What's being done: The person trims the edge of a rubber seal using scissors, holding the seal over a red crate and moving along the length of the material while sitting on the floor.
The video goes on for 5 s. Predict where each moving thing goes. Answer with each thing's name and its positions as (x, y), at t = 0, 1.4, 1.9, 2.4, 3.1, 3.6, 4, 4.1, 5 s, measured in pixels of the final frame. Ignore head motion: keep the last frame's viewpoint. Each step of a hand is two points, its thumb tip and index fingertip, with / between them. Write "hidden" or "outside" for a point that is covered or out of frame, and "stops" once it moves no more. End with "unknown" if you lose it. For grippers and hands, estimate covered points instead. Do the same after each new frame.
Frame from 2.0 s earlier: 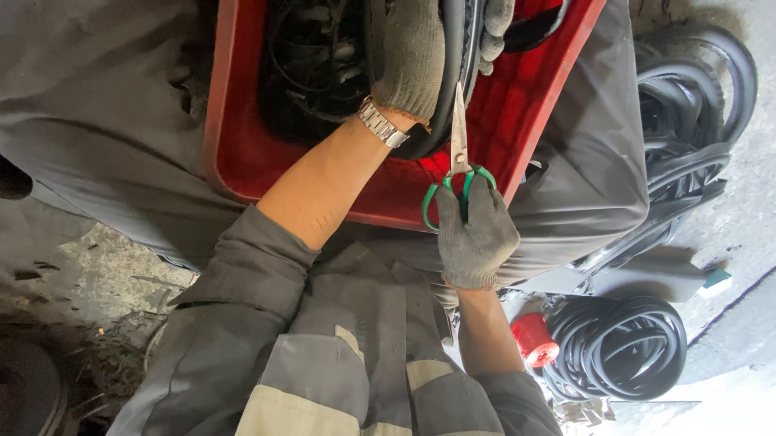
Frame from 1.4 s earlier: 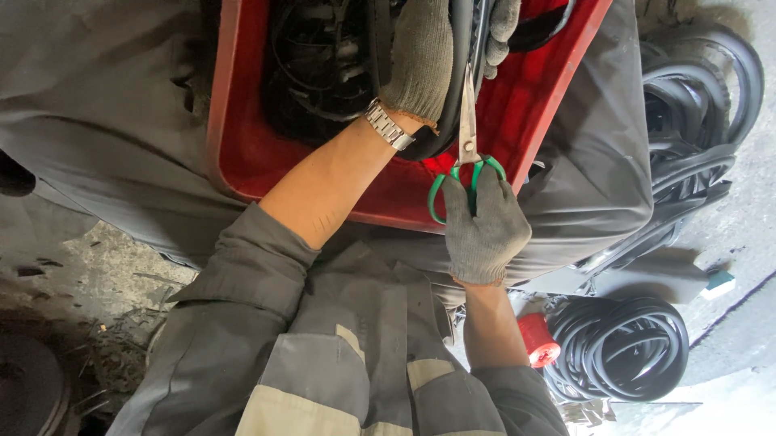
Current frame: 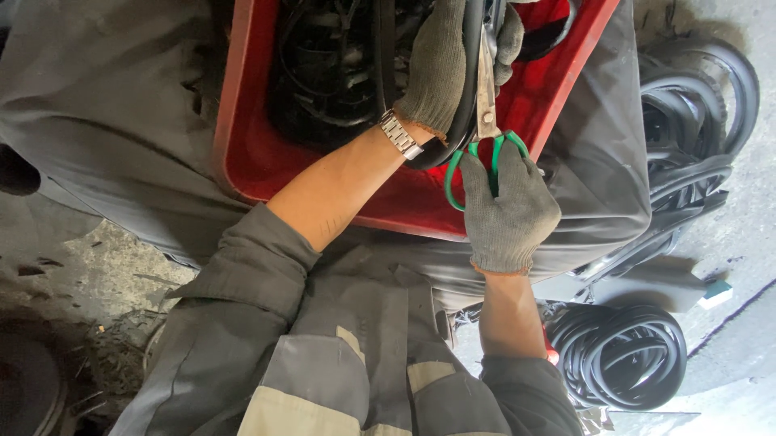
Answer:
green-handled scissors: (487, 124) (524, 73) (537, 49) (520, 89) (497, 195) (482, 175) (476, 168) (475, 168) (484, 150)
black rubber seal: (474, 61) (495, 65) (502, 62) (486, 66) (498, 53) (479, 59) (474, 66) stops
left hand: outside/(500, 35) (492, 36)/(525, 40) (483, 25)/(509, 78) outside/(507, 30) outside outside/(498, 4) outside/(500, 5) outside/(501, 5) outside/(492, 21)
right hand: (466, 155)/(494, 146) (505, 115)/(534, 115) (529, 97)/(543, 98) (512, 130)/(521, 118) (481, 219)/(503, 198) (467, 201)/(486, 193) (455, 191)/(483, 186) (455, 190)/(482, 185) (466, 175)/(491, 166)

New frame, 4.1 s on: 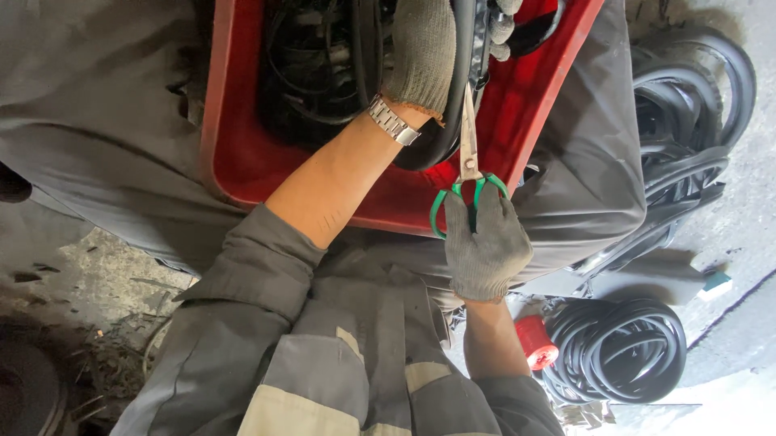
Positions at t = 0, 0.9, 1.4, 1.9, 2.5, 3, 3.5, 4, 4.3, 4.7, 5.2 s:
green-handled scissors: (469, 168) (477, 151) (484, 133) (491, 112) (519, 67) (541, 37) (538, 67) (515, 171) (513, 186) (486, 175) (483, 170)
black rubber seal: (466, 67) (467, 66) (471, 66) (476, 66) (490, 68) (502, 68) (497, 71) (496, 70) (511, 58) (483, 60) (477, 67)
left hand: outside/(491, 4) outside/(483, 20) outside/(497, 19) outside/(509, 22) outside/(508, 33) (485, 7)/(523, 37) outside/(524, 32) (504, 10)/(500, 3) outside outside/(493, 3) outside/(481, 9)
right hand: (450, 191)/(477, 186) (460, 177)/(485, 166) (464, 165)/(493, 158) (469, 145)/(500, 141) (502, 112)/(526, 114) (530, 82)/(547, 79) (538, 110)/(547, 90) (505, 201)/(527, 182) (496, 214)/(524, 195) (470, 203)/(493, 187) (465, 195)/(488, 187)

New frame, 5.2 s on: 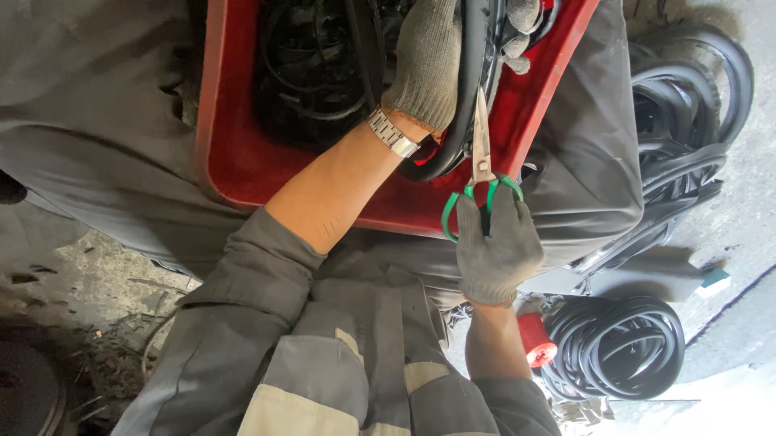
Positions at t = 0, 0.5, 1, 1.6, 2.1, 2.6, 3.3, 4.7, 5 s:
green-handled scissors: (483, 171) (486, 159) (489, 147) (486, 130) (534, 136) (492, 137) (498, 127) (484, 171) (491, 162)
black rubber seal: (477, 67) (476, 69) (475, 67) (473, 66) (485, 68) (483, 65) (492, 72) (480, 76) (482, 73)
left hand: outside/(481, 7) outside/(497, 16) outside/(501, 15) outside/(508, 6) outside/(519, 26) outside/(523, 17) outside/(527, 28) outside/(503, 17) outside/(510, 33)
right hand: (465, 196)/(488, 188) (465, 182)/(490, 178) (466, 173)/(498, 162) (472, 166)/(498, 148) (546, 156)/(509, 148) (468, 166)/(505, 152) (483, 159)/(497, 150) (462, 197)/(495, 184) (468, 190)/(501, 180)

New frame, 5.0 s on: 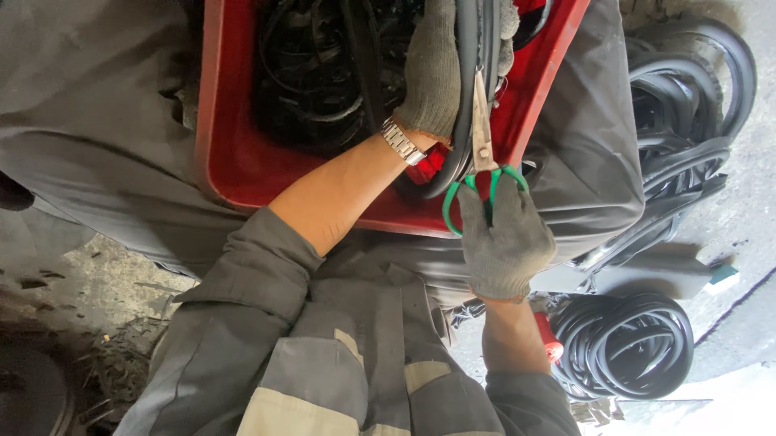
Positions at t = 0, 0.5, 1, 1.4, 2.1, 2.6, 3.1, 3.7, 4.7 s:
green-handled scissors: (484, 159) (482, 172) (479, 163) (491, 159) (486, 155) (485, 166) (486, 158) (491, 140) (499, 129)
left hand: outside/(498, 29) outside/(487, 11) outside/(486, 5) outside/(497, 17) outside/(492, 23) outside/(497, 26) outside/(490, 26) (447, 9)/(490, 32) outside
right hand: (461, 188)/(494, 177) (469, 195)/(484, 195) (463, 193)/(479, 196) (482, 188)/(497, 177) (466, 186)/(493, 177) (469, 192)/(496, 180) (465, 186)/(497, 178) (472, 169)/(500, 165) (521, 154)/(488, 144)

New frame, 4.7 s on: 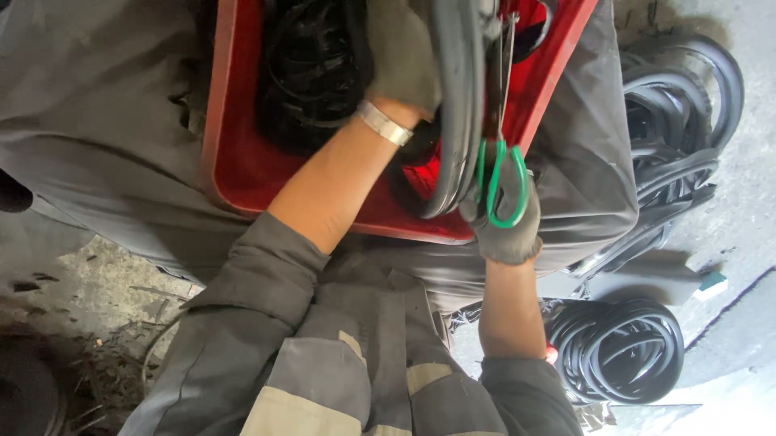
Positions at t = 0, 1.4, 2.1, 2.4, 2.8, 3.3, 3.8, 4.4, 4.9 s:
green-handled scissors: (498, 136) (491, 168) (456, 156) (456, 150) (496, 150) (460, 182) (456, 174) (460, 166) (462, 150)
black rubber seal: (460, 85) (461, 62) (453, 64) (449, 62) (449, 67) stops
left hand: outside/(445, 3) outside/(464, 10) outside/(457, 19) stops
right hand: (520, 160)/(487, 149) (512, 197)/(482, 184) (438, 184)/(471, 165) (434, 180)/(468, 162) (485, 177)/(479, 162) (451, 210)/(471, 196) (437, 198)/(469, 184) (437, 192)/(468, 189) (445, 183)/(478, 165)

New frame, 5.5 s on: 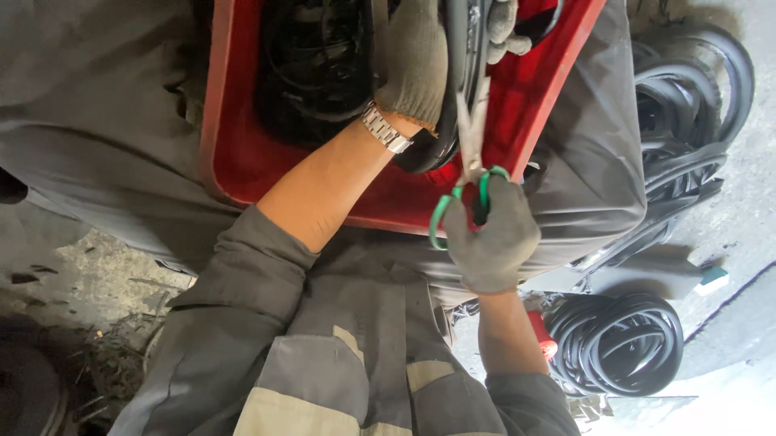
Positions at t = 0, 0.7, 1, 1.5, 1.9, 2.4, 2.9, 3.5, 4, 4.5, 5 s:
green-handled scissors: (473, 167) (490, 152) (493, 166) (466, 148) (487, 167) (466, 150) (470, 154) (502, 150) (484, 166) (481, 162) (478, 154)
left hand: (442, 5)/(465, 18) outside/(496, 6) outside/(502, 10) outside/(482, 13) outside/(498, 10) outside/(470, 18) outside/(491, 6) outside/(504, 15) outside/(504, 17) outside/(507, 19) outside/(500, 15)
right hand: (459, 196)/(476, 181) (480, 181)/(475, 164) (488, 192)/(494, 177) (448, 176)/(474, 169) (480, 190)/(490, 177) (453, 175)/(472, 174) (450, 183)/(484, 166) (494, 174)/(495, 163) (474, 193)/(493, 181) (459, 192)/(497, 178) (454, 182)/(484, 176)

